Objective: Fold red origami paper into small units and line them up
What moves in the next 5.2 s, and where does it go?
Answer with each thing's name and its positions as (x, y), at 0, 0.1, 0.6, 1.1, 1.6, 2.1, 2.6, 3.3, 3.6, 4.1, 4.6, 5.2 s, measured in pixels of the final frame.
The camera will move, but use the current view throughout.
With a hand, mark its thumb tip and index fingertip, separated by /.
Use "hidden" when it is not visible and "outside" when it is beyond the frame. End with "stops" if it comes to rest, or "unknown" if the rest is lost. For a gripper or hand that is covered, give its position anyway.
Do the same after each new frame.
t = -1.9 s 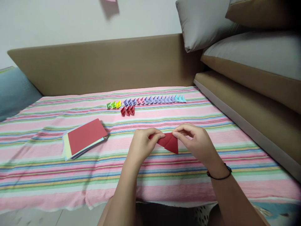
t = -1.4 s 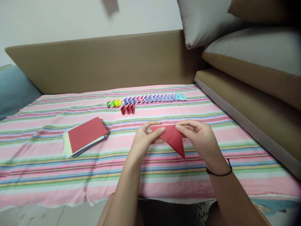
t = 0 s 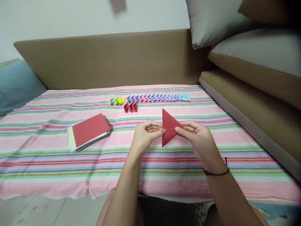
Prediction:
folded red origami paper: (169, 127) (172, 126) (163, 130) (160, 128) (161, 134) (160, 140) (164, 135) (167, 132) (165, 126) (166, 128) (164, 125) (169, 123)
left hand: (166, 131)/(162, 128) (161, 129)/(157, 126) (171, 131)/(167, 128) (169, 132)/(167, 128) (159, 130)/(156, 118) (152, 134)/(156, 136) (153, 120)/(153, 118) (146, 117)/(147, 116) (191, 144)/(199, 137) (196, 153)/(208, 142) (174, 131)/(172, 128) (179, 135)/(177, 136)
right hand: (176, 127)/(178, 125) (179, 126)/(182, 123) (174, 127)/(172, 125) (168, 129)/(169, 124) (171, 131)/(172, 127) (165, 134)/(163, 136) (171, 129)/(174, 129) (175, 127)/(175, 129) (176, 130)/(175, 133) (176, 129)/(176, 134) (174, 125)/(175, 126) (179, 124)/(180, 124)

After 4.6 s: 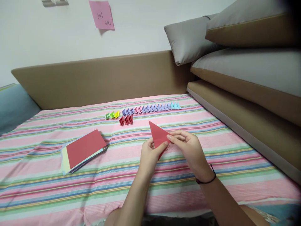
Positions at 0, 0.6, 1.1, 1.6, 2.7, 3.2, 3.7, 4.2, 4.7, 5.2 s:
folded red origami paper: (159, 136) (163, 134) (166, 141) (164, 141) (170, 143) (163, 143) (168, 147) (167, 148) (168, 154) (168, 153)
left hand: (168, 141)/(167, 138) (173, 144)/(173, 145) (162, 137)/(162, 136) (161, 137)/(162, 136) (162, 142)/(167, 134) (165, 143)/(158, 132) (169, 144)/(163, 153) (169, 144)/(166, 145) (166, 141)/(165, 144) (163, 142)/(164, 144)
right hand: (168, 135)/(169, 135) (172, 133)/(173, 133) (173, 134)/(174, 133) (170, 136)/(167, 134) (175, 140)/(169, 133) (170, 141)/(166, 134) (169, 138)/(170, 141) stops

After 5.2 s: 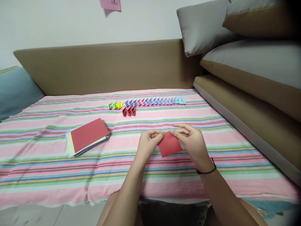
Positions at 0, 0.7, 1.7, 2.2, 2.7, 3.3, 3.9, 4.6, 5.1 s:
folded red origami paper: (169, 145) (168, 137) (165, 161) (164, 158) (165, 158) (167, 160) (171, 162) stops
left hand: (165, 134)/(166, 136) (165, 136)/(166, 129) (164, 152)/(176, 154) (172, 175)/(177, 168) (169, 170)/(174, 162) (166, 165)/(173, 160) (168, 161)/(173, 154) (168, 161)/(174, 155) (169, 163)/(174, 157)
right hand: (172, 130)/(172, 125) (177, 131)/(176, 124) (174, 173)/(167, 172) (175, 186)/(166, 175) (177, 187)/(166, 173) (177, 188)/(166, 174) stops

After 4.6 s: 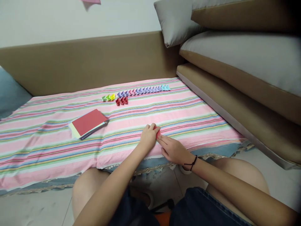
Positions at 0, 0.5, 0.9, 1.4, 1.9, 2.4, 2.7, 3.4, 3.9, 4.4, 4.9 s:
folded red origami paper: (158, 134) (158, 134) (154, 133) (153, 133) (154, 135) (154, 135) (153, 136) (152, 134) (152, 132) (143, 114) (143, 115)
left hand: (156, 133)/(161, 129) (157, 134)/(160, 130) (149, 132)/(157, 126) (148, 137)/(156, 132) (147, 137)/(157, 134) (148, 136)/(157, 134) (148, 136)/(156, 134) (143, 124)/(146, 124) (154, 140)/(154, 133) (136, 110)/(141, 116) (139, 110)/(139, 107)
right hand: (163, 149)/(155, 139) (163, 148)/(155, 140) (162, 146)/(156, 139) (160, 136)/(156, 136) (153, 139)/(157, 135) (150, 137)/(157, 135) (151, 138)/(156, 135) (158, 137)/(157, 138) (157, 135)/(155, 134) (147, 111)/(147, 110) (148, 121)/(146, 114)

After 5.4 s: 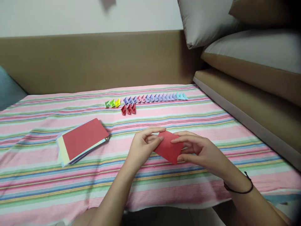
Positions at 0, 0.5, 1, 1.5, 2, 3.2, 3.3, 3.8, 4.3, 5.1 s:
folded red origami paper: (168, 146) (171, 147) (174, 148) (178, 148) (178, 148) (177, 155) (177, 155) (178, 148) (177, 149) (176, 151)
left hand: (166, 137)/(166, 129) (168, 136)/(171, 132) (176, 149)/(176, 131) (177, 141)/(172, 125) (175, 138)/(175, 134) (176, 140)/(177, 138) (176, 141)/(177, 140) (183, 146)/(175, 141) (177, 140)/(175, 141) (178, 150)/(175, 146)
right hand: (178, 160)/(172, 144) (179, 148)/(176, 149) (183, 141)/(183, 146) (181, 138)/(180, 136) (181, 138)/(181, 134) (178, 139)/(176, 138) (178, 140)/(176, 139) (183, 134)/(180, 136) (182, 134)/(179, 134) (179, 136)/(176, 138)

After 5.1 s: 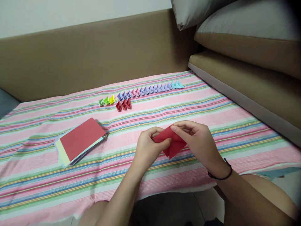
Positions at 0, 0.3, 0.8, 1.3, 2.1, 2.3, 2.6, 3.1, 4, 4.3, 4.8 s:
folded red origami paper: (171, 141) (173, 139) (175, 141) (169, 136) (167, 134) (168, 134) (167, 134) (165, 135) (166, 136) (166, 141) (162, 136)
left hand: (173, 140)/(170, 136) (167, 137)/(166, 134) (160, 128)/(157, 126) (166, 130)/(163, 129) (162, 128)/(159, 126) (162, 129)/(160, 127) (163, 128)/(160, 127) (167, 135)/(165, 131) (166, 131)/(164, 130) (167, 136)/(166, 135) (161, 130)/(160, 130)
right hand: (173, 126)/(171, 128) (175, 124)/(174, 126) (175, 125)/(174, 127) (169, 134)/(168, 123) (176, 125)/(168, 120) (181, 122)/(171, 117) (170, 130)/(171, 127) (167, 131)/(167, 127) (168, 133)/(168, 125) (169, 140)/(166, 127) (174, 131)/(168, 122)

